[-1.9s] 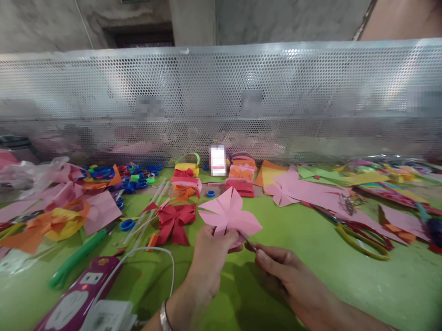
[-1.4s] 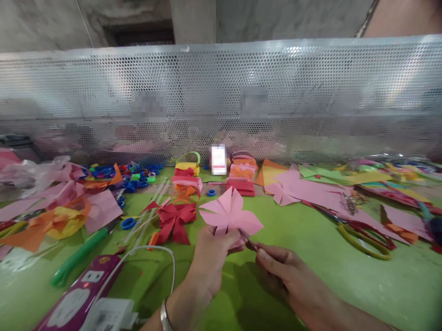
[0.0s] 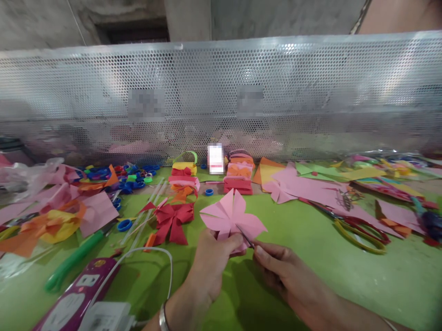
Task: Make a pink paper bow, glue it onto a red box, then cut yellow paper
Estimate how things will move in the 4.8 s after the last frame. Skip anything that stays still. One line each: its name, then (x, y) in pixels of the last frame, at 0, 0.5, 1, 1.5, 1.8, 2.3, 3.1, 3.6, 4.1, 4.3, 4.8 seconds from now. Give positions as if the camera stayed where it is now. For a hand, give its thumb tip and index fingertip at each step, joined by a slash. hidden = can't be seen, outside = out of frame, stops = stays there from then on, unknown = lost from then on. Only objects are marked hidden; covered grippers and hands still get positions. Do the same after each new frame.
pink paper bow: (233, 220) (234, 220) (235, 221) (235, 221) (235, 222) (239, 227) (230, 218) (217, 211) (223, 212) stops
left hand: (249, 237)/(245, 231) (248, 238)/(247, 232) (248, 241)/(246, 240) (248, 241)/(246, 241) (251, 240)/(247, 240) (252, 247)/(254, 237) (241, 232)/(240, 228) (234, 224)/(232, 225) (239, 229)/(239, 225) (239, 230)/(240, 227) (239, 230)/(239, 229)
right hand: (253, 249)/(254, 262) (253, 250)/(248, 260) (252, 249)/(254, 263) (252, 249)/(256, 264) (253, 249)/(253, 263) (252, 248)/(251, 261) (254, 244)/(259, 262) (254, 248)/(244, 252) (254, 247)/(244, 246) (254, 247)/(244, 246) (253, 249)/(243, 249)

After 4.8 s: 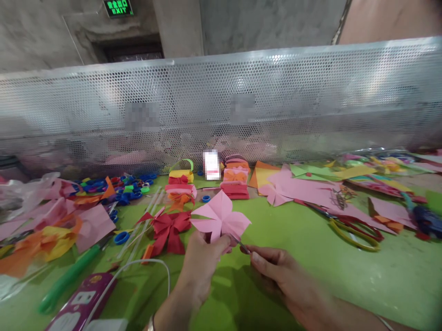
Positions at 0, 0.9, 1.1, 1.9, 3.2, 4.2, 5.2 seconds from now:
pink paper bow: (221, 219) (221, 220) (220, 221) (223, 221) (225, 225) stops
left hand: (235, 236)/(235, 236) (232, 230)/(232, 229) (230, 228)/(229, 223) (234, 230)/(231, 232) (233, 235)/(230, 226) (234, 238)/(236, 230) (232, 233)/(230, 236)
right hand: (250, 255)/(241, 256) (247, 253)/(245, 267) (247, 255)/(242, 266) (249, 253)/(241, 262) (247, 253)/(244, 265) (247, 254)/(234, 256) (246, 253)/(237, 257)

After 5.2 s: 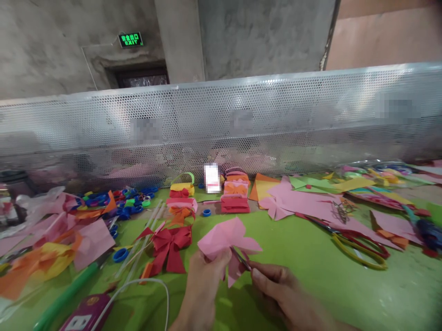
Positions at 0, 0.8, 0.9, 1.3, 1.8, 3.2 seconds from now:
pink paper bow: (229, 244) (230, 245) (231, 245) (232, 247) (217, 236) (228, 251)
small dark thread snips: (244, 262) (246, 263) (246, 263) (246, 264) (241, 265) (262, 257)
left hand: (234, 249)/(233, 253) (236, 252)/(234, 248) (237, 252)/(233, 249) (236, 252)/(233, 247) (222, 241)/(219, 238) (234, 251)/(232, 247)
right hand: (249, 271)/(240, 276) (248, 273)/(238, 276) (249, 273)/(238, 276) (249, 273)/(242, 281) (246, 278)/(241, 278) (249, 275)/(257, 277)

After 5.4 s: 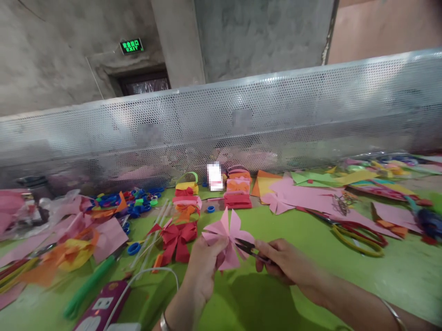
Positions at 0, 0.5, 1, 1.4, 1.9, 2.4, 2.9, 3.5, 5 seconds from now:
pink paper bow: (229, 237) (231, 240) (232, 240) (230, 240) (231, 243) (233, 246) stops
left hand: (232, 237)/(228, 238) (236, 242)/(232, 236) (234, 242)/(232, 236) (233, 242)/(231, 237) (234, 245)/(233, 239) (232, 251)/(234, 243) (234, 252)/(240, 240) stops
right hand: (251, 239)/(258, 268) (250, 241)/(259, 270) (250, 244)/(260, 270) (250, 245)/(260, 272) (248, 244)/(259, 272) (248, 245)/(259, 275) (249, 247)/(262, 277) (249, 249)/(262, 278) (252, 245)/(261, 274)

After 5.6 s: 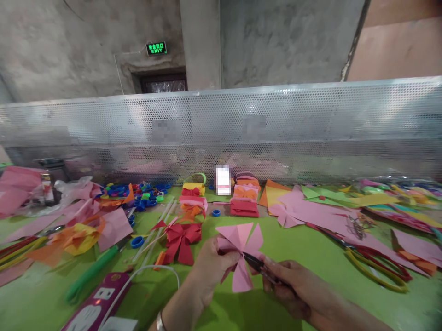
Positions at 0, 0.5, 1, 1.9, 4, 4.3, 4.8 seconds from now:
pink paper bow: (242, 253) (241, 253) (241, 253) (242, 251) (239, 241) (243, 249) (224, 234)
small dark thread snips: (260, 267) (261, 267) (259, 268) (270, 250) (279, 246) (280, 248) (253, 263)
left hand: (245, 256)/(244, 253) (247, 256)/(245, 253) (247, 257)/(245, 254) (246, 248)/(242, 245) (245, 250)/(240, 243) (255, 256)/(245, 239) (236, 241)/(228, 237)
right hand: (258, 255)/(264, 286) (258, 256)/(266, 288) (259, 258)/(265, 288) (256, 263)/(264, 265) (260, 253)/(263, 254) (261, 252)/(271, 264) (255, 263)/(250, 277)

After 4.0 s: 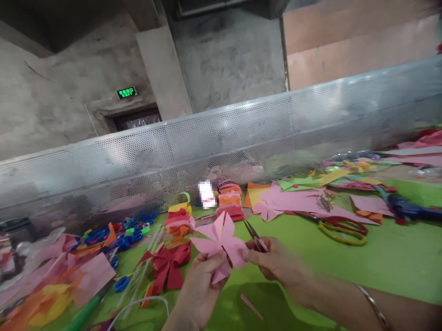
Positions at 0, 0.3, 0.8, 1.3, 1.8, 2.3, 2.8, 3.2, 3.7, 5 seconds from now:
pink paper bow: (221, 246) (225, 252) (207, 243) (212, 244) (215, 245) (214, 245) (217, 246) (217, 245) (216, 245) (220, 248)
small dark thread snips: (256, 239) (257, 240) (238, 265) (241, 264) stops
left hand: (227, 252)/(222, 247) (236, 255)/(227, 242) (219, 247)/(212, 246) (225, 249)/(219, 245) (227, 252)/(222, 247) (227, 251)/(223, 246) (228, 252)/(224, 247) (228, 252)/(224, 247) (227, 248)/(224, 244) (230, 250)/(229, 245)
right hand: (241, 251)/(246, 252) (240, 250)/(252, 259) (238, 262)/(241, 280) (239, 260)/(243, 278) (239, 260)/(243, 279) (240, 257)/(243, 276) (239, 259)/(243, 276) (240, 258)/(244, 277) stops

